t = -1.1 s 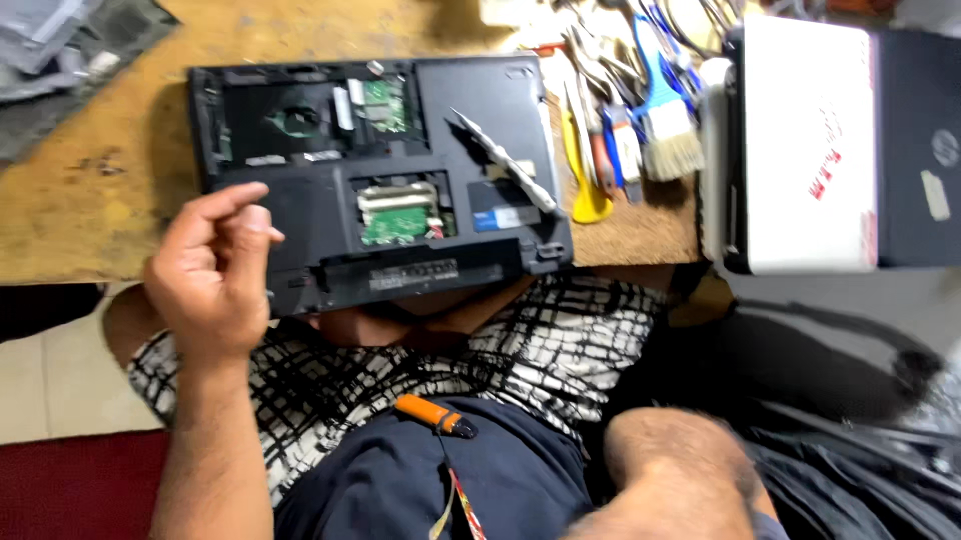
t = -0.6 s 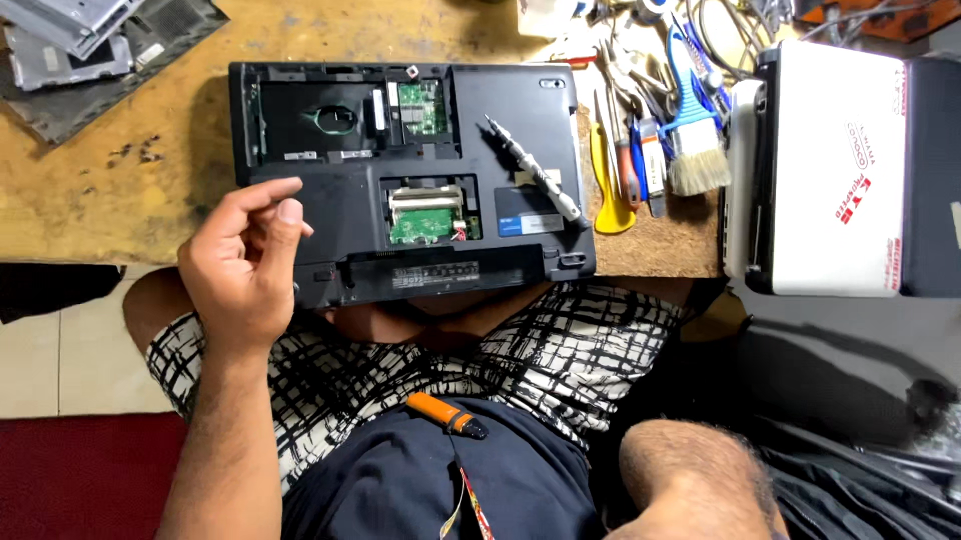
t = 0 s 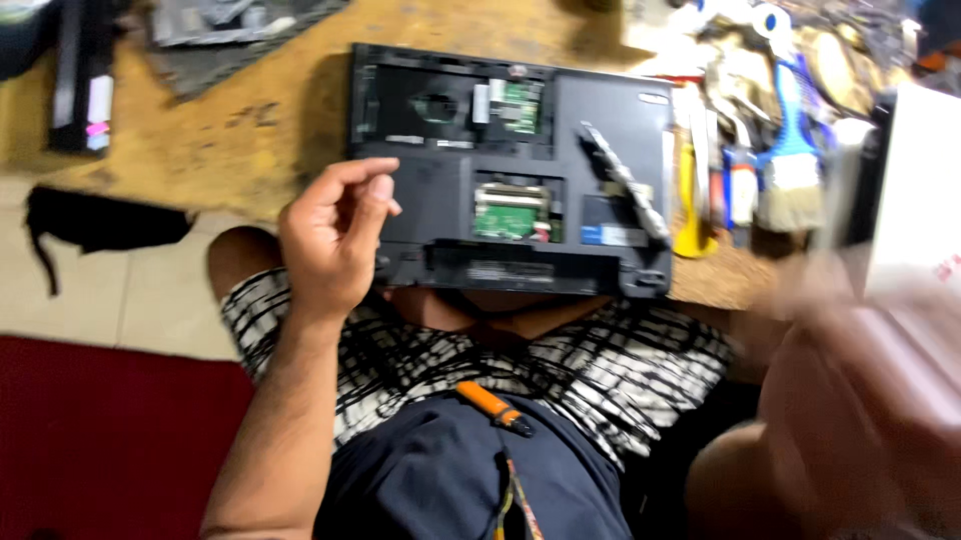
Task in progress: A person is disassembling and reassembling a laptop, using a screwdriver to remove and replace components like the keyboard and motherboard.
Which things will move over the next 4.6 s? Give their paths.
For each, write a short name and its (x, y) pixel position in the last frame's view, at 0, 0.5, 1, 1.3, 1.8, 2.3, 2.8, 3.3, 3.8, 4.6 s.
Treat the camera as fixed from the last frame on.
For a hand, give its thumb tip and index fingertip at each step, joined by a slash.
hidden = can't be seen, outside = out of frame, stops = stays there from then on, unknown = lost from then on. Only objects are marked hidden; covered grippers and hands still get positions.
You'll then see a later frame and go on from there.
silver and black precision screwdriver: (626, 185) (625, 186) (599, 202) (540, 236) (529, 239) (499, 259) (459, 251) (419, 257) stops
left hand: (377, 181)/(389, 166) (208, 153)/(188, 142) (328, 185)/(335, 193) (417, 234)/(422, 232) (405, 238)/(418, 241) (407, 273)/(414, 269) (427, 299)/(451, 316) (435, 288)/(453, 321) (437, 290)/(453, 320) (212, 176)/(199, 162)
right hand: (743, 319)/(781, 235) (639, 216)/(646, 194) (609, 219)/(624, 197) (562, 241)/(593, 233) (550, 244)/(583, 239) (519, 270)/(541, 252) (468, 260)/(468, 240) (448, 252)/(432, 255) (421, 258)/(414, 230) (419, 260)/(408, 232)

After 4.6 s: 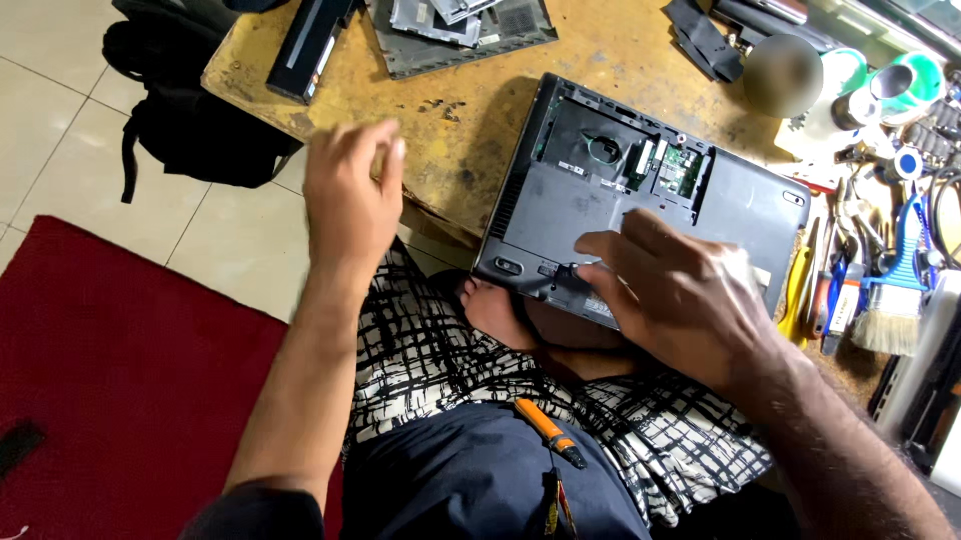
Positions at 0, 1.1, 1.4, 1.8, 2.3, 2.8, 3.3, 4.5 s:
silver and black precision screwdriver: (583, 270) (593, 273) (605, 278) (652, 336) (648, 335) (622, 314) (580, 302) (566, 290)
left hand: (402, 145)/(395, 130) (509, 284)/(513, 295) (538, 315)/(542, 317) (555, 320)/(557, 325) (550, 323)/(554, 330) (535, 304)/(553, 325) (537, 305)/(549, 321) (526, 300)/(549, 314)
right hand: (584, 272)/(582, 245) (597, 275)/(592, 251) (606, 282)/(601, 265) (640, 342)/(651, 327) (643, 341)/(653, 328) (619, 326)/(627, 307) (591, 331)/(584, 319) (569, 300)/(573, 276)

